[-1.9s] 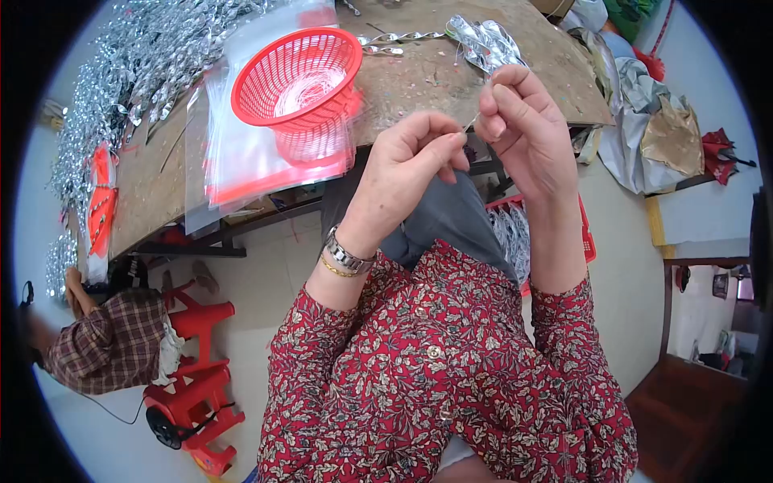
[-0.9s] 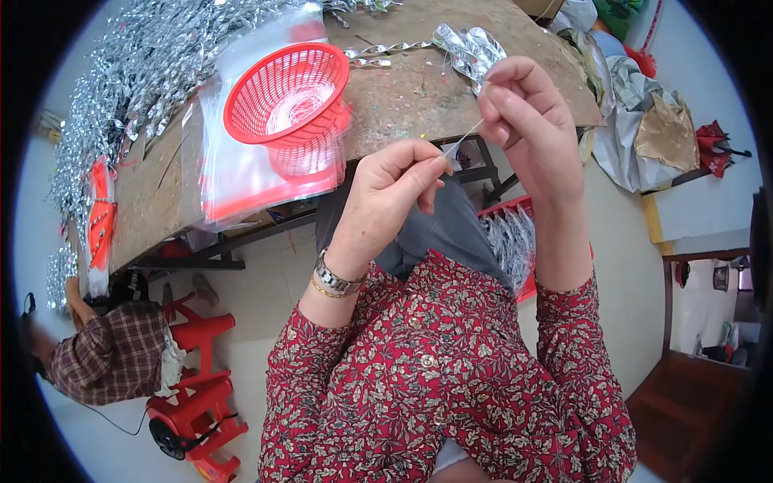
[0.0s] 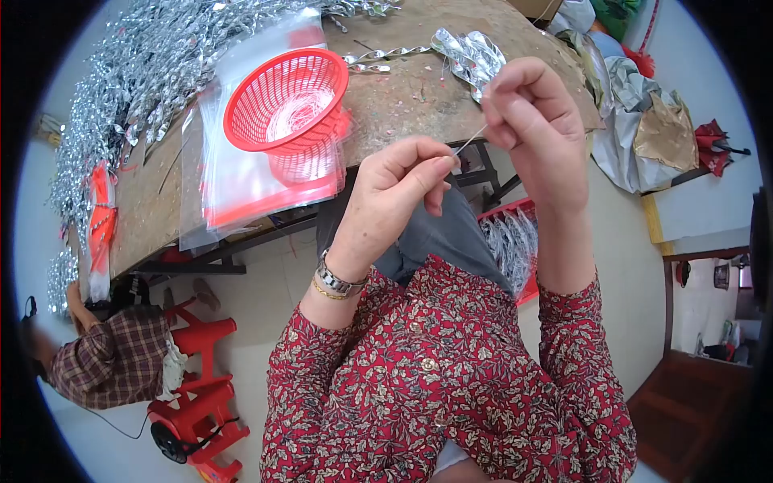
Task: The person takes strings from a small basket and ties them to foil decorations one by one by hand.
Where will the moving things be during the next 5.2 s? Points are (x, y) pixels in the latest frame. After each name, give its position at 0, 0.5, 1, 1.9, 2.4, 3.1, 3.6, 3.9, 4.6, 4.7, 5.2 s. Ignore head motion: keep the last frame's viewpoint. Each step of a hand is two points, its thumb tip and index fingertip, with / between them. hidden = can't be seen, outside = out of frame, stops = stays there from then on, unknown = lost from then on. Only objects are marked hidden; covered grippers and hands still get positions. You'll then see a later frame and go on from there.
twisted silver foil strip: (457, 163) hidden hidden (413, 172) (430, 171) (490, 125) (498, 142) (440, 61) stops
twisted silver foil strip: (366, 68) (366, 68) (366, 68) (366, 68) (366, 68) (366, 68) (366, 68) (366, 68) (366, 68) (366, 68) (331, 44)
thin white string: (471, 139) (476, 137) (482, 142) (414, 148) (423, 142) hidden hidden hidden hidden hidden hidden
left hand: (444, 163)/(453, 165) (445, 160)/(457, 160) (448, 179)/(459, 175) (418, 91)/(434, 90) (402, 73)/(426, 73) (424, 163)/(429, 148) (422, 186)/(430, 179) (420, 196)/(427, 188) (416, 210)/(424, 204) (414, 210)/(422, 204) (410, 210)/(417, 205)
right hand: (509, 94)/(503, 83) (513, 99)/(506, 85) (532, 88)/(522, 74) (435, 181)/(425, 168) (442, 178)/(441, 181) (471, 72)/(476, 74) (459, 76)/(467, 70) (436, 66)/(446, 62) (354, 62)/(358, 54) (356, 58)/(356, 53) (332, 51)/(336, 45)

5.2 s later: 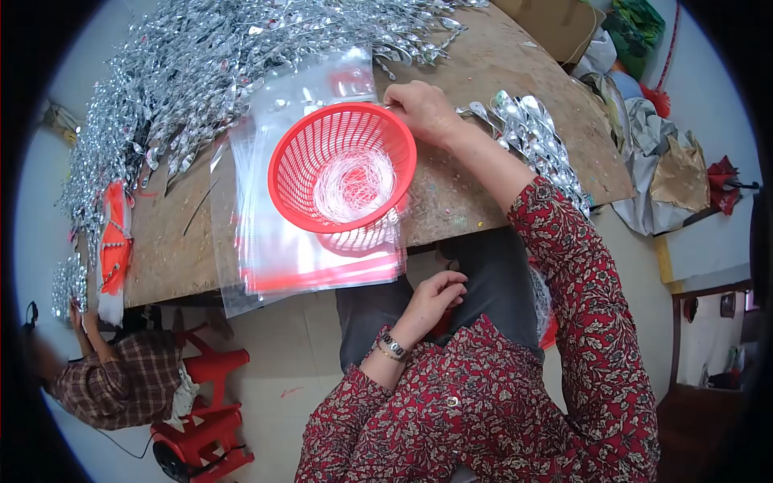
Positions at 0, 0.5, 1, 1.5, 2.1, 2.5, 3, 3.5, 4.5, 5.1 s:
twisted silver foil strip: (381, 96) (345, 66) (318, 25) (342, 240) (430, 280) (405, 254) (411, 253) (430, 264) (377, 307) (339, 302)
twisted silver foil strip: hidden (389, 80) (388, 50) (427, 287) (507, 201) (496, 176) (477, 181) (474, 194) (489, 238) (489, 238)
left hand: (459, 286)/(465, 279) (462, 289)/(470, 281) (463, 294)/(473, 280) (362, 329)/(365, 308) (428, 312)/(429, 291) (412, 287)/(422, 276) (415, 287)/(423, 275) (433, 296)/(436, 287) (440, 344)/(443, 327) (294, 313)/(328, 278)
right hand: (389, 108)/(393, 101) (403, 87)/(400, 82) (408, 70)/(409, 63) (494, 217)/(486, 212) (515, 233)/(514, 233) (479, 156)/(477, 166) (457, 160)/(461, 172) (458, 167)/(465, 166) (490, 307)/(481, 293) (444, 335)/(438, 324)

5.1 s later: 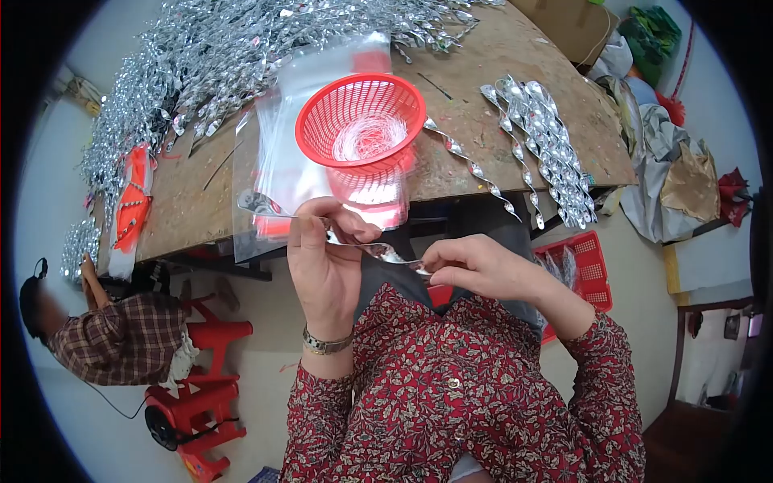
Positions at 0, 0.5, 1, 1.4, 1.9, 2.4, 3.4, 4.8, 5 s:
twisted silver foil strip: (342, 238) (361, 229) (363, 230) (361, 232) (354, 230) (355, 221) (379, 221) (387, 229) (392, 227)
thin white string: hidden hidden hidden (360, 143) (355, 129) (362, 153) (395, 186) (413, 203) (416, 210)
left hand: (299, 218)/(333, 194) (339, 201)/(360, 197) (352, 206)/(369, 203) (349, 206)/(366, 204) (343, 200)/(357, 198) (341, 183)/(353, 176) (381, 183)/(389, 175) (388, 188)/(395, 185) (402, 194)/(408, 190)
right hand: (437, 275)/(433, 266) (388, 140)/(386, 132) (373, 152)/(371, 144) (368, 137)/(365, 134) (358, 118)/(367, 121) (376, 135)/(381, 140) (412, 192)/(411, 191) (429, 203)/(427, 194) (425, 206)/(420, 198)

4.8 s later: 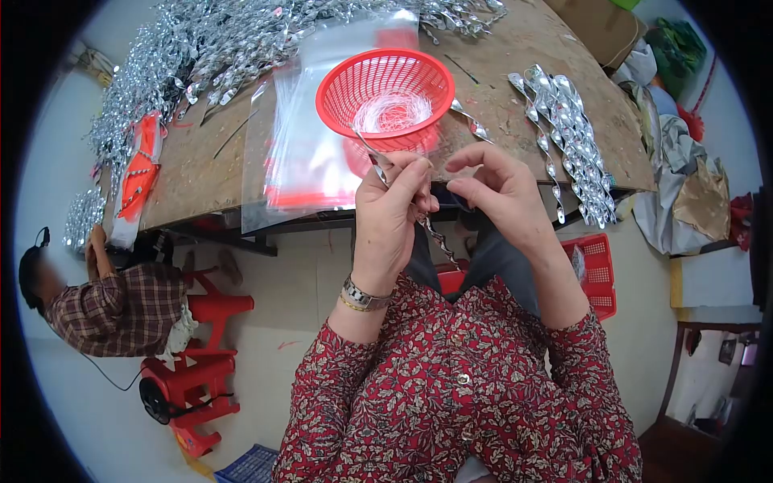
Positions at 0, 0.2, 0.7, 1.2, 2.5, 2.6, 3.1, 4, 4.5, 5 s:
twisted silver foil strip: (411, 205) (416, 204) (417, 204) (430, 197) (455, 203) (454, 203) (467, 195) (485, 220) (482, 214) (486, 211)
thin white string: (440, 181) (442, 188) (452, 182) (487, 200) (469, 155) (470, 157) (476, 166) (503, 218) (492, 218) (484, 188)
left hand: (414, 162)/(422, 160) (430, 170)/(435, 167) (435, 173)/(438, 173) (404, 157)/(446, 152) (460, 189)/(466, 170) (462, 191)/(467, 171) (473, 201)/(477, 181) (476, 193)/(485, 179) (478, 189)/(483, 187) (451, 172)/(458, 171)
right hand: (456, 183)/(454, 173) (451, 185)/(447, 176) (464, 181)/(462, 182) (495, 167)/(493, 169) (490, 170)/(490, 173) (490, 171)/(491, 173) (491, 175)/(491, 171) (507, 195)/(507, 191) (500, 197)/(499, 193) (513, 204)/(507, 177)

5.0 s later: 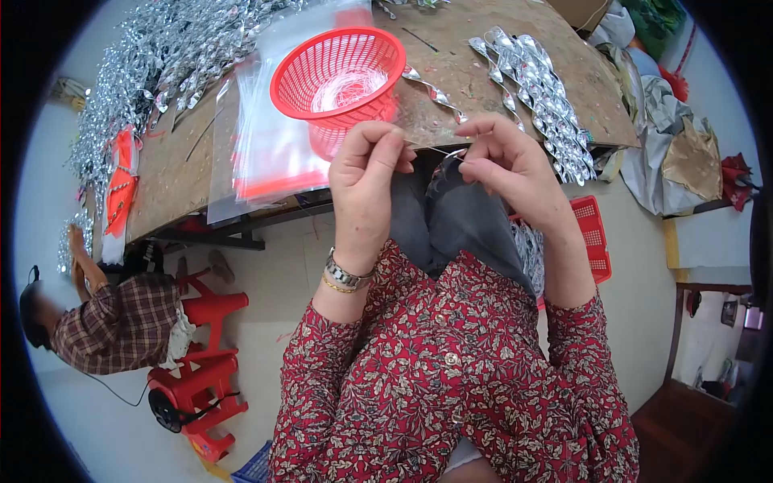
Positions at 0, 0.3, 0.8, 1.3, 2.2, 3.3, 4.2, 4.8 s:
twisted silver foil strip: (440, 173) (438, 173) (435, 182) (435, 190) (451, 174) (448, 176) (447, 190) (447, 200)
thin white string: (435, 150) (432, 151) (442, 165) (460, 172) (450, 162) (454, 158) (456, 164) (450, 170)
left hand: (395, 137)/(403, 135) (342, 128)/(355, 126) (326, 120)/(344, 120) (336, 115)/(352, 118) (433, 153)/(438, 127) (435, 164)/(445, 160) (438, 167)/(447, 166) (438, 172)/(445, 169)
right hand: (470, 163)/(460, 135) (508, 193)/(496, 181) (546, 221)/(540, 210) (560, 178)/(554, 172) (463, 167)/(454, 149) (456, 181)/(442, 145) (451, 188)/(442, 150) (460, 183)/(446, 151)

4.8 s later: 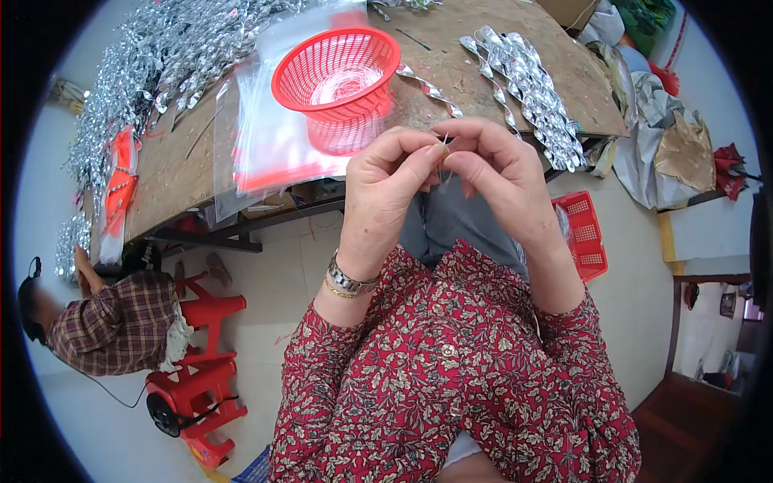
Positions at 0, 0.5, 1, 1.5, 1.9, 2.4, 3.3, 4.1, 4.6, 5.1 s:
twisted silver foil strip: (442, 175) (450, 157) (453, 152) (447, 154) (446, 155) hidden hidden hidden hidden hidden
thin white string: (444, 147) (451, 173) (460, 163) (480, 116) (482, 96) (489, 89) (474, 105) (482, 123) stops
left hand: (433, 149)/(440, 147) (441, 158)/(446, 158) (446, 137)/(450, 134) (449, 98)/(467, 96) (461, 103)/(473, 100) (458, 106)/(465, 103) (472, 116)/(480, 111) (465, 117)/(477, 117) (472, 125)/(483, 128) (473, 128)/(482, 129)
right hand: (454, 159)/(440, 131) (472, 146)/(461, 134) (480, 121)/(482, 118) (499, 73)/(500, 81) (518, 59)/(515, 70) (511, 92)/(505, 97) (499, 144)/(492, 133) (502, 122)/(500, 122) (498, 116)/(494, 115) (495, 117)/(488, 112)

